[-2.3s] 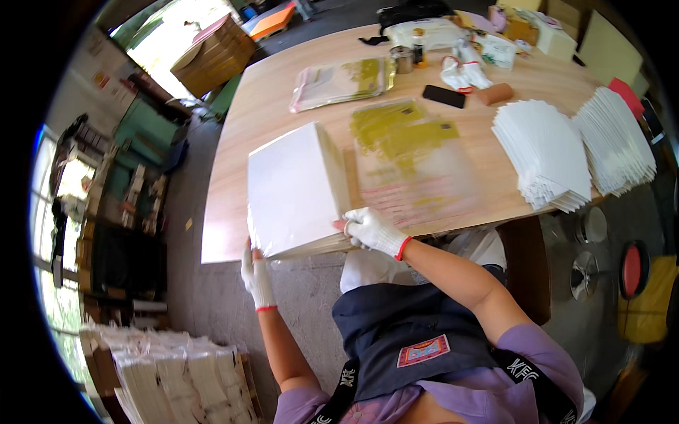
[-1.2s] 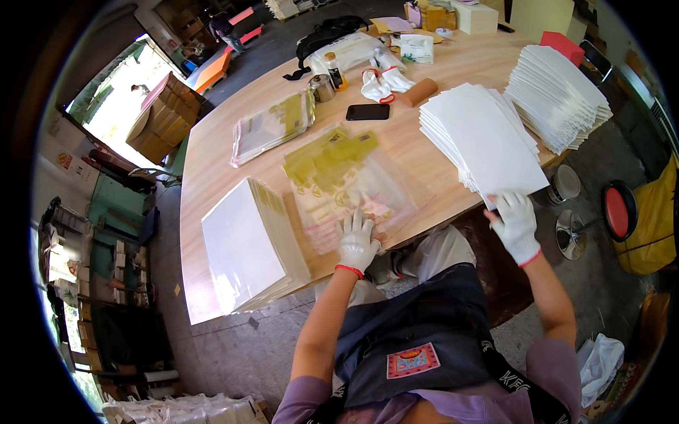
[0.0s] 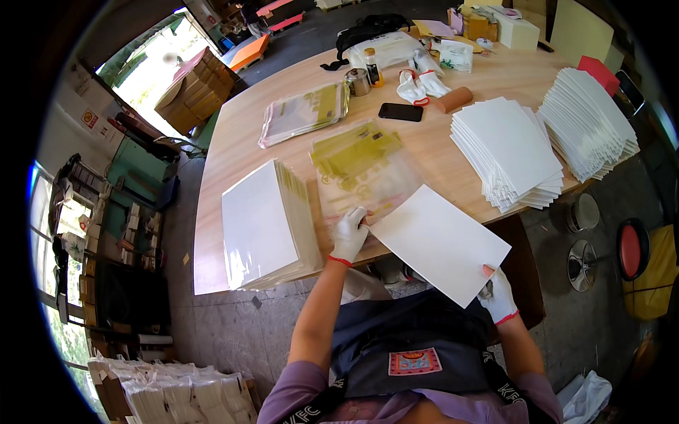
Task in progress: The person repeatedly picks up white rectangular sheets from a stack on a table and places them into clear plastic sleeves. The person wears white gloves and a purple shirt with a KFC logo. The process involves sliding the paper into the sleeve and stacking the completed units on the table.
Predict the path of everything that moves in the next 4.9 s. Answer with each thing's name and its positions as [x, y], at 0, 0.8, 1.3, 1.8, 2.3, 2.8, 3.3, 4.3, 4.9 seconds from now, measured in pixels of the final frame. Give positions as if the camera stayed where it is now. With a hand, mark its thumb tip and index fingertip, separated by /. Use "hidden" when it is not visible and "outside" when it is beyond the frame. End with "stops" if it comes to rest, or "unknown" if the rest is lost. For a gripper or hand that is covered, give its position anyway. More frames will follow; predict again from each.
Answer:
white rectangular sheet: [440, 244] [430, 253] [381, 208] [381, 207] [381, 214] [375, 219] [373, 216] [261, 224] [261, 224]
white rectangular sheet: [515, 144] [515, 144] [515, 144] [515, 144] [515, 144] [515, 144] [515, 144] [515, 144] [519, 164]
clear sleeve with yellow print: [363, 185] [372, 203] [378, 201] [381, 207] [382, 214] [375, 219] [373, 216] [261, 224] [261, 224]
left hand: [362, 223]/[368, 216] [397, 243]/[396, 234] [404, 271]/[409, 263] [373, 275]/[379, 279] [361, 282]/[361, 280] [361, 275]/[357, 269] [352, 255]/[347, 241] [333, 297]/[323, 283] [375, 231]/[373, 219]
right hand: [487, 262]/[479, 261] [476, 281]/[468, 276] [423, 255]/[414, 251] [383, 277]/[385, 271] [521, 277]/[523, 273] [429, 257]/[432, 245] [431, 241]/[429, 241] [518, 191]/[515, 193] [526, 204]/[524, 208]

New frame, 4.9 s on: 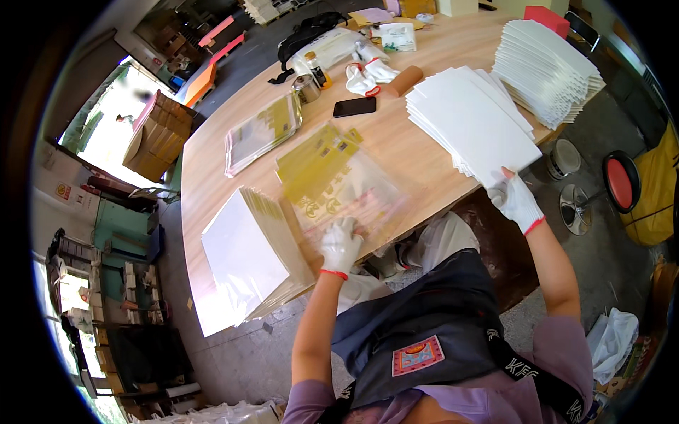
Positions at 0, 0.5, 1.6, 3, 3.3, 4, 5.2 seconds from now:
white rectangular sheet: [484, 127] [439, 236] [407, 242] [351, 217] [357, 219] [350, 227] [244, 252]
clear sleeve with yellow print: [335, 191] [334, 192] [340, 201] [351, 217] [358, 219] [350, 227] [244, 252]
left hand: [357, 231]/[352, 221] [347, 238]/[348, 226] [369, 248]/[357, 235] [358, 280]/[367, 282] [351, 291]/[347, 286] [342, 280]/[337, 271] [350, 295]/[342, 282]
right hand: [502, 165]/[501, 170] [493, 223]/[481, 220] [449, 272]/[439, 275] [385, 268]/[385, 269] [522, 256]/[524, 247] [419, 230]/[426, 235] [502, 158]/[496, 159]

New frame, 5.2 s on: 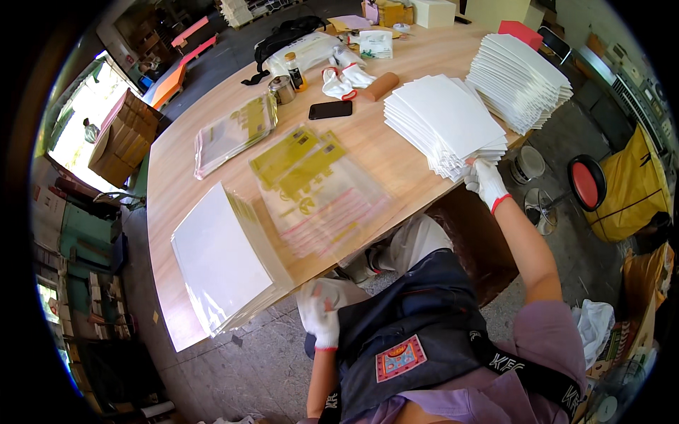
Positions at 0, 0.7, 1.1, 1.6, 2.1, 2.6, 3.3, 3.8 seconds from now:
white rectangular sheet: [454, 116] [457, 131] [420, 234] [399, 231] [393, 235] [348, 224] [328, 212] [333, 220]
clear sleeve with yellow print: [316, 193] [314, 189] [308, 191] [308, 192] [315, 196] [337, 215] [327, 212] [333, 220]
left hand: [328, 300]/[320, 286] [330, 239]/[330, 229] [322, 239]/[322, 229] [319, 235]/[327, 223] [342, 235]/[331, 228] [370, 268]/[374, 262] [342, 281]/[347, 281] [332, 295]/[331, 296]
right hand: [474, 160]/[468, 162] [479, 168]/[476, 169] [484, 226]/[465, 220] [452, 253]/[440, 246] [441, 266]/[432, 264] [395, 254]/[386, 255] [351, 280]/[351, 274] [485, 237]/[488, 233]

